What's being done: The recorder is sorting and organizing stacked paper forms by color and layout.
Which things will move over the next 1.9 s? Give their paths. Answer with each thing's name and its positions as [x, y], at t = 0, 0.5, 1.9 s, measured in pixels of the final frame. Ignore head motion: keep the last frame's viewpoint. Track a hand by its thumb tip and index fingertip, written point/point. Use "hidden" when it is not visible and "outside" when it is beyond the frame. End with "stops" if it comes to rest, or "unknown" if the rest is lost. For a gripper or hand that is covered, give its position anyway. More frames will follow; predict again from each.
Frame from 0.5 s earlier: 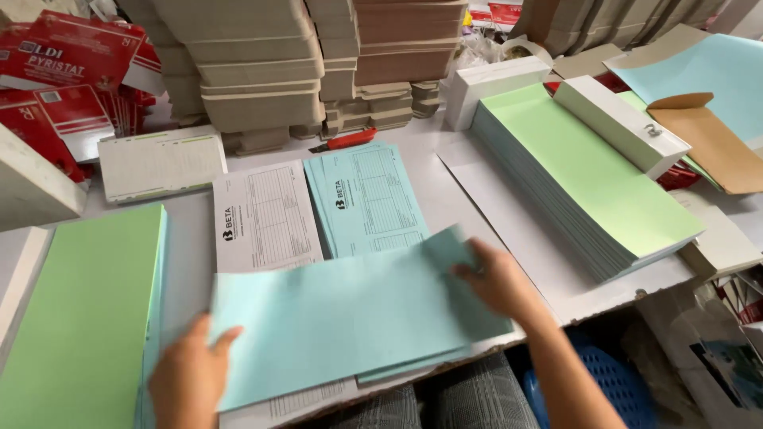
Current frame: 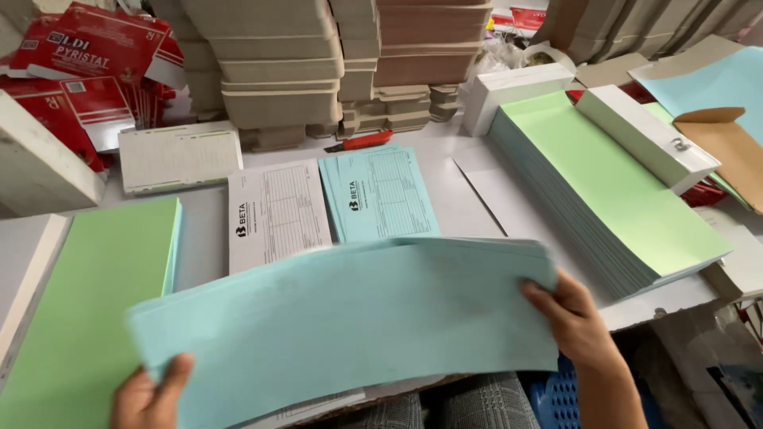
stack of light blue paper sheets: [352, 324] [357, 346] [400, 331]
left hand: [191, 352]/[191, 335] [210, 372]/[188, 350] [270, 345]/[260, 315]
right hand: [530, 287]/[515, 270] [507, 324]/[511, 303] [486, 311]/[479, 284]

